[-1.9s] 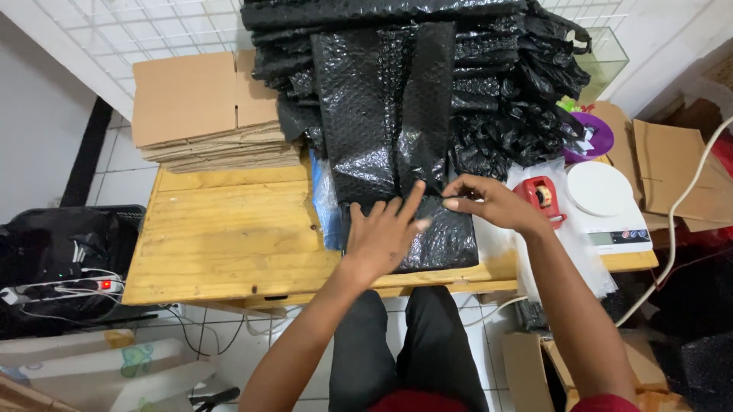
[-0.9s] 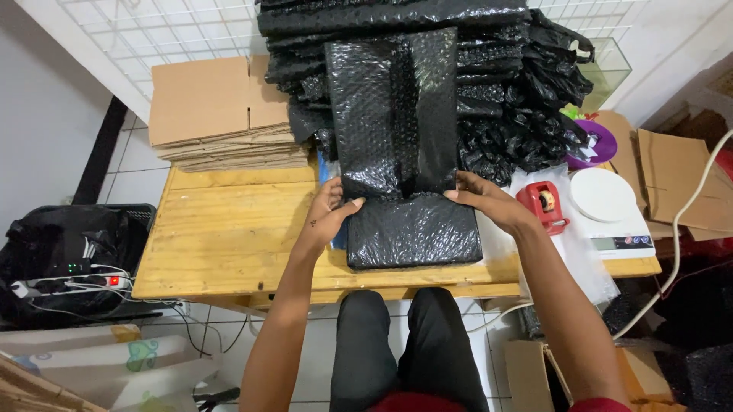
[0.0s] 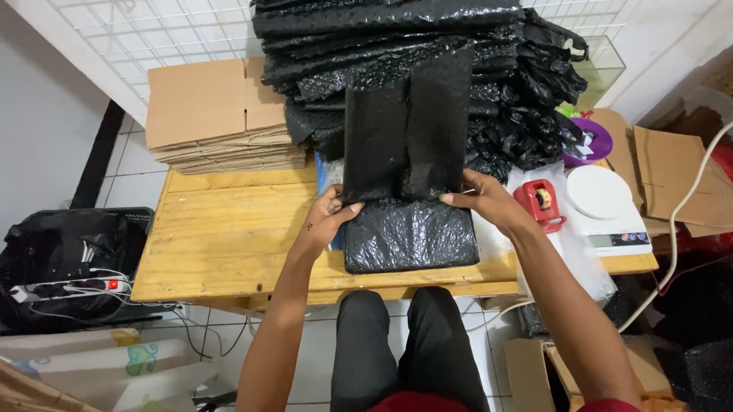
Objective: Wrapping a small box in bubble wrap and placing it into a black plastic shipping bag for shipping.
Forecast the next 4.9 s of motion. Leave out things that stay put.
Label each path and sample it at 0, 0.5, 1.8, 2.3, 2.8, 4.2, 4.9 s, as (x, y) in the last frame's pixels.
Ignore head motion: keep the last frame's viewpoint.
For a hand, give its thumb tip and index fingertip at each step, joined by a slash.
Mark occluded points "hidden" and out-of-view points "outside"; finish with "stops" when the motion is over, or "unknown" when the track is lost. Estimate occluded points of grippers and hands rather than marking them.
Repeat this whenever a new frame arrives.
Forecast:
black bubble-wrapped package: (408, 197) (410, 199) (409, 203) (413, 205) (415, 245) (422, 268) (420, 268)
left hand: (361, 207)/(357, 191) (363, 206)/(369, 194) (360, 210)/(361, 194) (361, 217)/(362, 197) (355, 219)/(363, 217) (354, 273)/(373, 248) (359, 286)/(371, 251)
right hand: (435, 198)/(437, 183) (434, 201)/(440, 189) (457, 210)/(459, 196) (461, 209)/(457, 196) (454, 214)/(453, 197) (457, 226)/(459, 208) (477, 257)/(461, 225)

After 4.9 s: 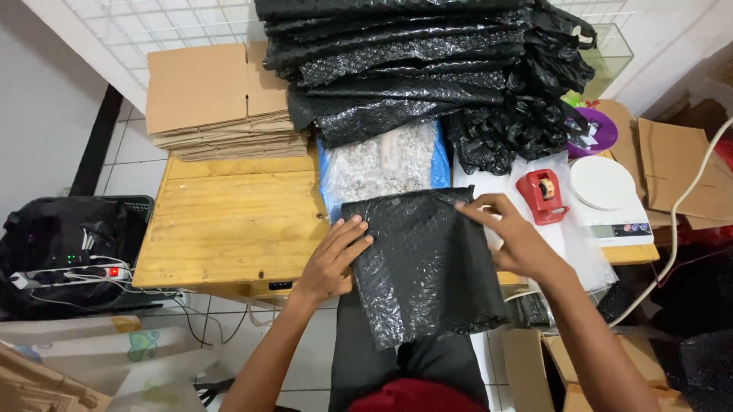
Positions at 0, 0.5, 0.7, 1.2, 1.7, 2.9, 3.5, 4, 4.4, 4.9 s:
black bubble-wrapped package: (421, 254) (415, 253) (418, 244) (408, 203) (414, 202) (417, 204) (409, 201) (409, 200) (407, 209) (409, 210)
left hand: (361, 271)/(372, 237) (352, 260)/(374, 241) (341, 245)/(372, 217) (354, 185)/(362, 178) (355, 196)/(358, 170) (355, 210)/(362, 182) (355, 207)/(363, 182) (357, 206)/(360, 180) (362, 205)/(364, 197) (356, 206)/(360, 201)
right hand: (478, 243)/(462, 211) (470, 254)/(455, 222) (459, 246)/(454, 205) (460, 192)/(463, 171) (458, 183)/(461, 174) (458, 183)/(463, 172) (461, 177)/(465, 181) (456, 181)/(466, 177) (463, 209)/(469, 200) (472, 204)/(460, 193)

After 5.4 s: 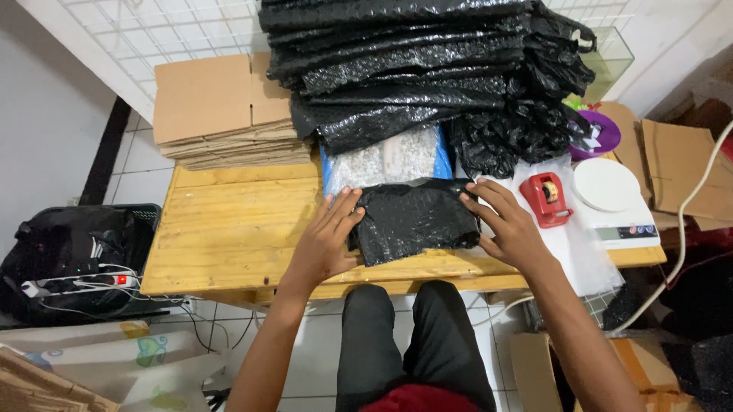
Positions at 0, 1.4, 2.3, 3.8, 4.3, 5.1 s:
black bubble-wrapped package: (415, 219) (413, 212) (414, 212) (419, 208) (416, 205) (416, 200)
left hand: (375, 248)/(365, 212) (362, 232)/(370, 225) (357, 225)/(365, 227) (387, 213)/(371, 203) (379, 220)/(375, 194) (426, 217)/(404, 177)
right hand: (464, 231)/(463, 200) (463, 228)/(451, 215) (464, 227)/(463, 219) (466, 187)/(465, 187) (461, 204)/(459, 178) (442, 199)/(448, 176)

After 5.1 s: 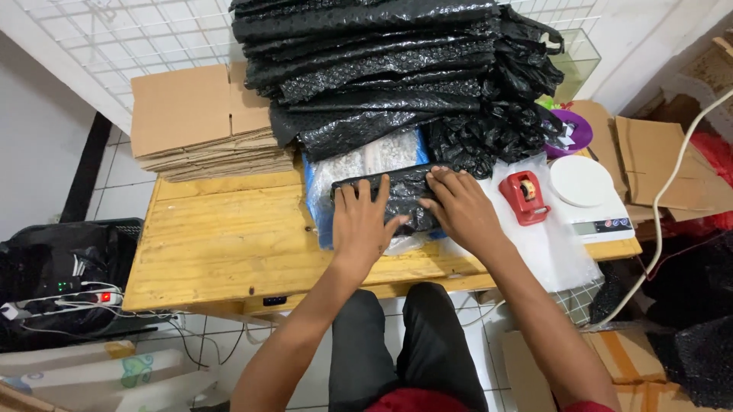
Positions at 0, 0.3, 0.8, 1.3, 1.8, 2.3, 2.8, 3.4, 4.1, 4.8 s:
left hand: (406, 219)/(383, 181) (421, 228)/(386, 183) (417, 245)/(386, 184) (411, 243)/(386, 184) stops
right hand: (421, 200)/(426, 178) (419, 207)/(427, 177) (426, 206)/(429, 180) (433, 205)/(430, 181) (440, 207)/(433, 182) (485, 199)/(484, 182) (545, 214)/(541, 207) (548, 208)/(543, 205) (546, 202)/(545, 198) (541, 204)/(561, 195)

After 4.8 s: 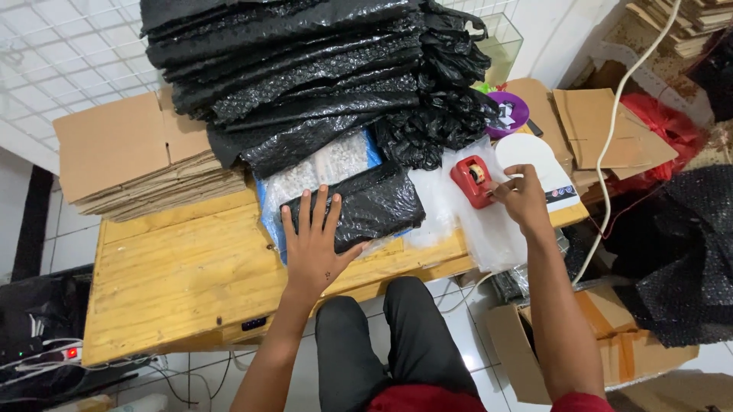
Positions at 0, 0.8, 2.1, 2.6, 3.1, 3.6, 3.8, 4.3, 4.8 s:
piece of clear tape: (494, 185) (499, 190) (494, 193) (494, 193) (379, 200) (349, 199) stops
right hand: (488, 185)/(506, 173) (496, 192)/(513, 180) (497, 197)/(503, 192) (500, 201)/(510, 195) (373, 202)/(382, 191) (348, 201)/(353, 196) stops

